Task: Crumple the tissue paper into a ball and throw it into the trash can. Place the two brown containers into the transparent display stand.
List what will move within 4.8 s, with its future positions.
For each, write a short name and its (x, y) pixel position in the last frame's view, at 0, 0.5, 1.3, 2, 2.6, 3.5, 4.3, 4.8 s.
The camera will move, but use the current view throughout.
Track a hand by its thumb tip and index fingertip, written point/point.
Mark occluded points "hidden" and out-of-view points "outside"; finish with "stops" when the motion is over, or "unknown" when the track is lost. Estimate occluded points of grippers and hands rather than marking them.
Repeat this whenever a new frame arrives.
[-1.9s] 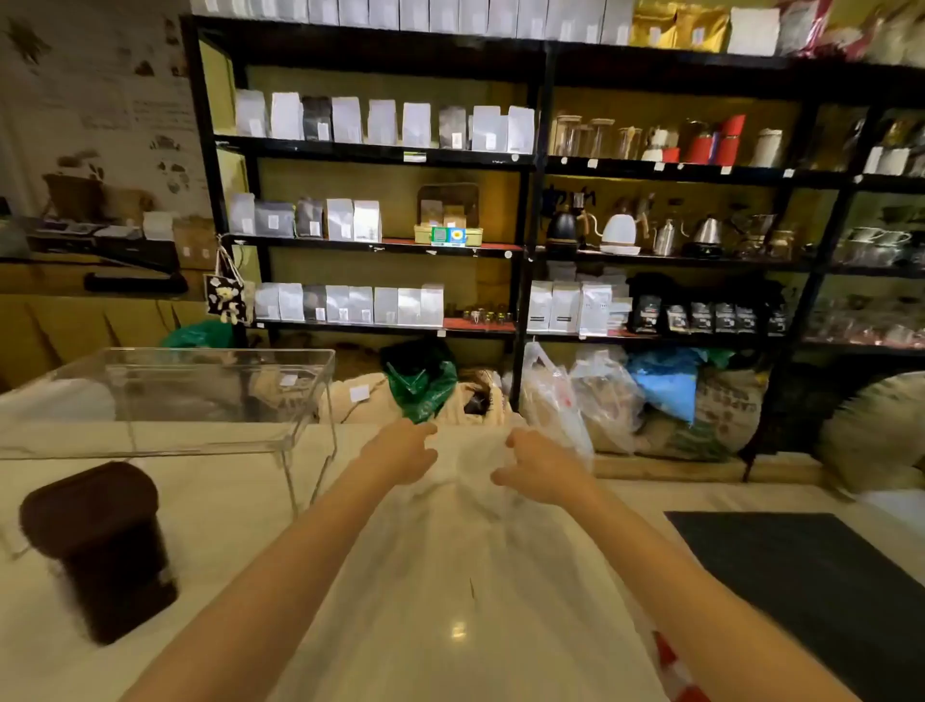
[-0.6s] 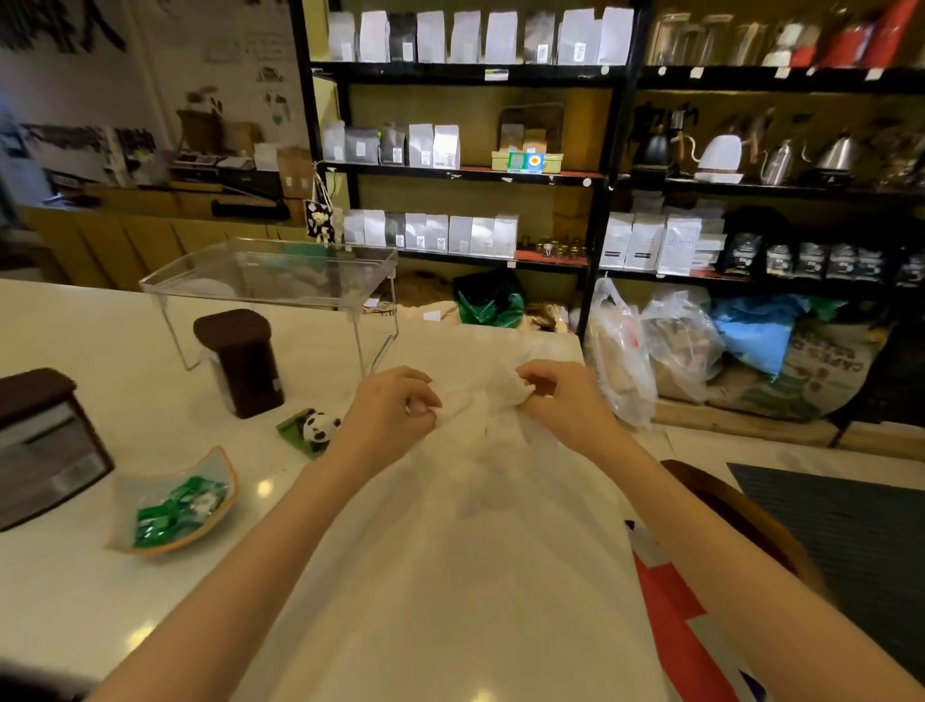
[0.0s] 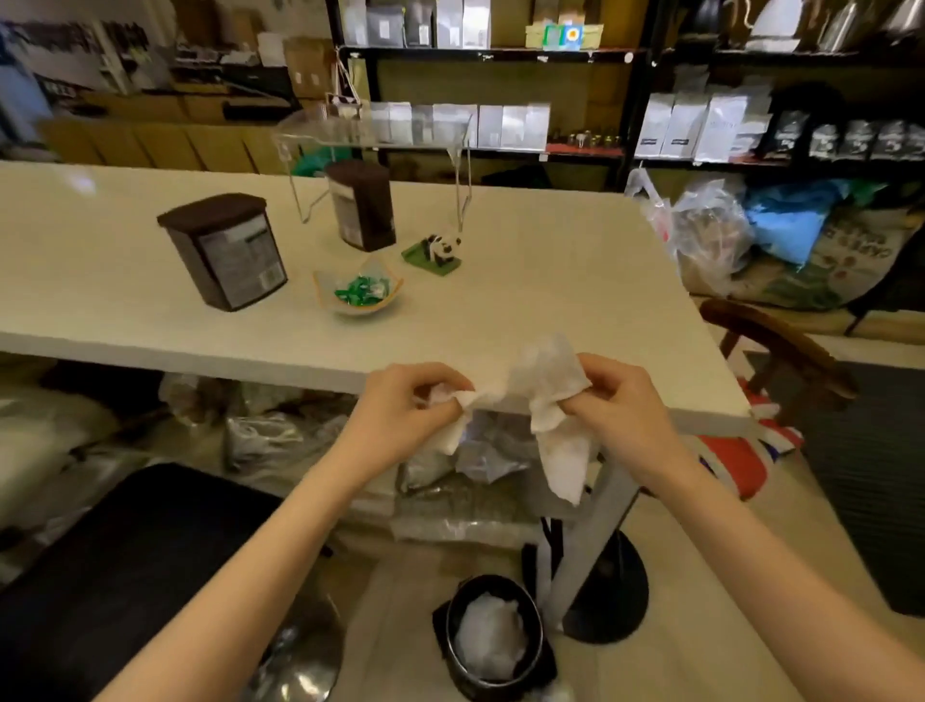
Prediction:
white tissue paper: (454, 411) (450, 580) (475, 631) hidden hidden hidden hidden hidden
white tissue paper: (554, 405) (518, 583) (499, 638) (480, 628) (480, 628) hidden hidden hidden
brown lidded container: (227, 252) (227, 252) (227, 252) (227, 252) (227, 252) (232, 251) (238, 171) (283, 56)
left hand: (465, 401)/(479, 395) (445, 590)/(452, 577) (472, 646)/(475, 635) (453, 606)/(449, 582) (352, 435)/(341, 401) (222, 273)/(166, 235) (230, 176)/(199, 141) (281, 54)/(258, 29)
right hand: (547, 392)/(531, 378) (526, 581)/(518, 574) (504, 645)/(498, 645) (488, 602)/(488, 584) (371, 453)/(381, 420) (258, 242)/(268, 209) (255, 141)/(251, 131) (312, 28)/(304, 20)

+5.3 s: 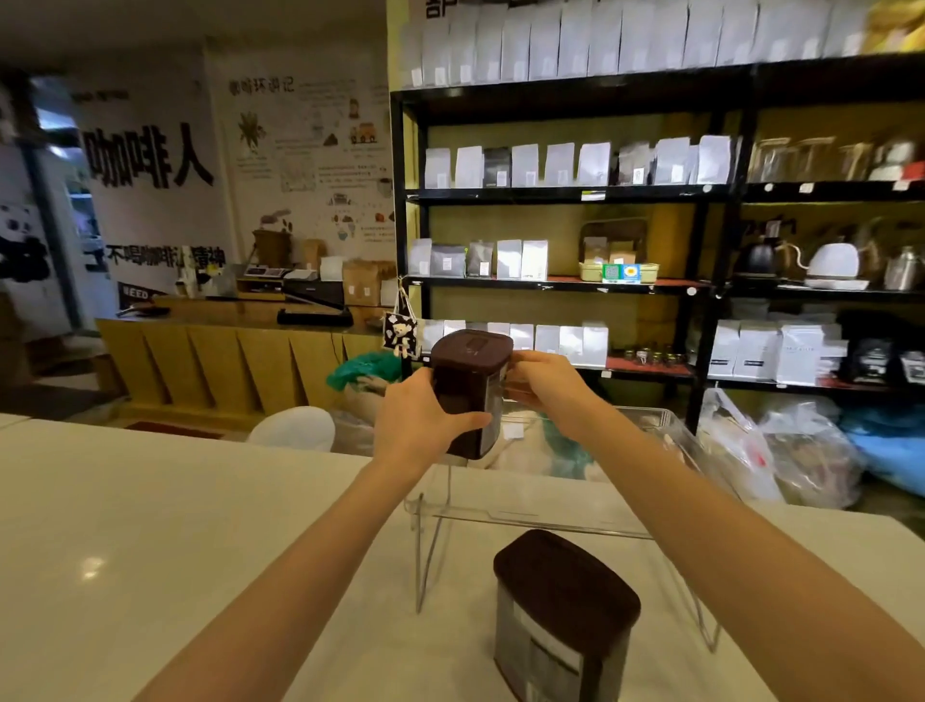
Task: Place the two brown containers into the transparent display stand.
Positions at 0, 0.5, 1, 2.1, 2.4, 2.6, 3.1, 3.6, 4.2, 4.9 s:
brown lidded container: (564, 622) (564, 622) (564, 622) (564, 622) (559, 633) (560, 638) (562, 658) (561, 440) (538, 396) (531, 400)
left hand: (493, 414)/(451, 384) (489, 409)/(445, 384) (486, 407)/(444, 380) (570, 695)/(511, 601) outside/(520, 575) outside/(536, 574) (587, 689)/(547, 578) (564, 482)/(556, 408) (536, 421)/(520, 377) (527, 412)/(511, 393)
right hand: (512, 383)/(491, 363) (504, 384)/(495, 366) (500, 394)/(491, 374) (621, 694)/(606, 600) outside/(580, 599) outside/(581, 631) outside/(581, 603) (591, 486)/(580, 386) (547, 423)/(557, 375) (540, 421)/(557, 380)

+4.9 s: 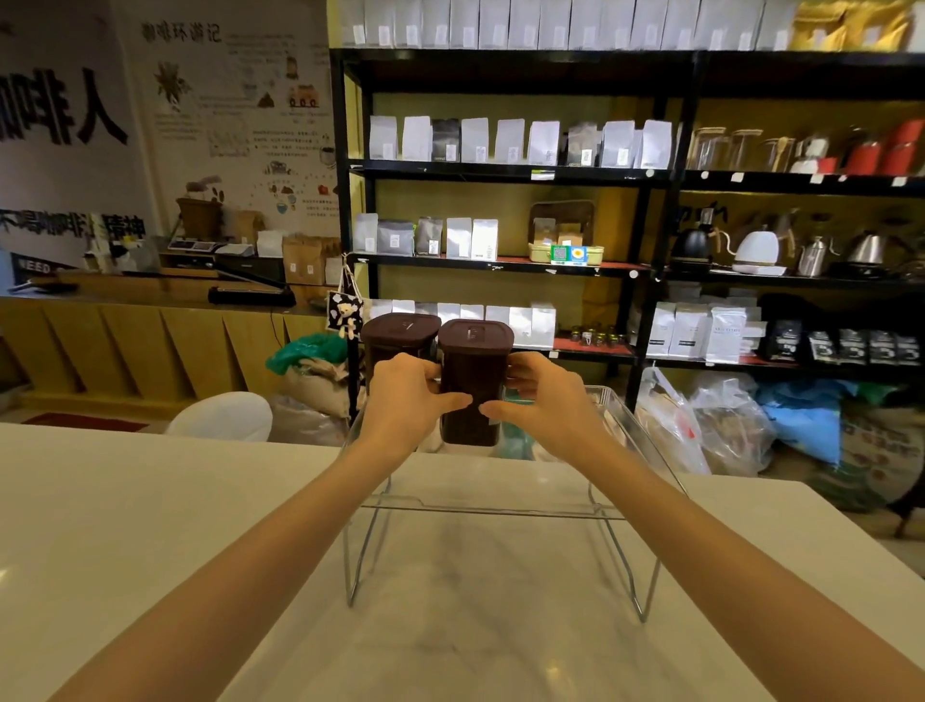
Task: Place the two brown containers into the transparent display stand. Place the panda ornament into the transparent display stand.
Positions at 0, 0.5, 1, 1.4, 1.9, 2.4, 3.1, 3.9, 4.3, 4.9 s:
panda ornament on green base: outside outside outside outside outside outside (638, 376) (585, 388) (590, 395) (596, 396)
left hand: (468, 394)/(452, 374) (471, 385)/(451, 377) (498, 392)/(463, 383) (661, 640)/(619, 539) outside/(647, 696) outside/(657, 670) (620, 397)/(596, 353) (562, 403)/(547, 404) (578, 408)/(559, 416) (581, 415)/(560, 424)
right hand: (481, 402)/(500, 359) (492, 406)/(501, 377) (558, 476)/(548, 424) outside/(689, 640) outside outside (671, 387)/(668, 345) (598, 390)/(594, 369) (602, 395)/(599, 376) (626, 403)/(620, 374)

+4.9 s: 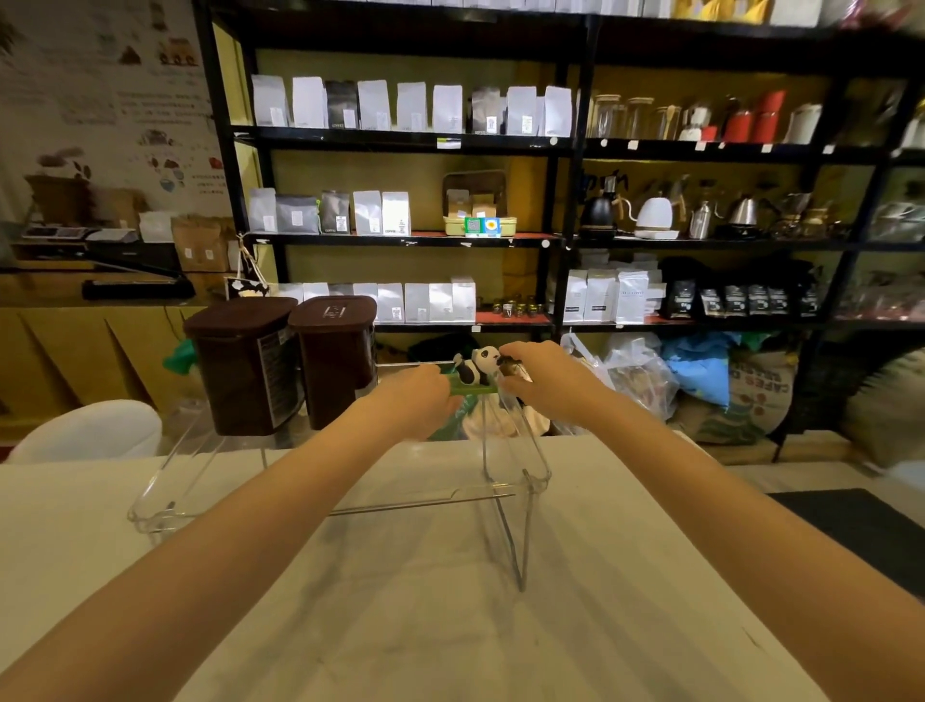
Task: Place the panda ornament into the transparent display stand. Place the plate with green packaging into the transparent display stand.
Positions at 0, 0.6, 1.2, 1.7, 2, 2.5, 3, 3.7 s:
orange-rimmed plate with green packets: outside outside outside outside outside (487, 449) (473, 406) (462, 395)
left hand: (457, 392)/(441, 402) (486, 529)/(476, 445) unknown
right hand: (499, 375)/(496, 345) (595, 677)/(562, 550) outside outside outside (564, 445)/(537, 452) (519, 400)/(507, 395) (501, 388)/(497, 393)

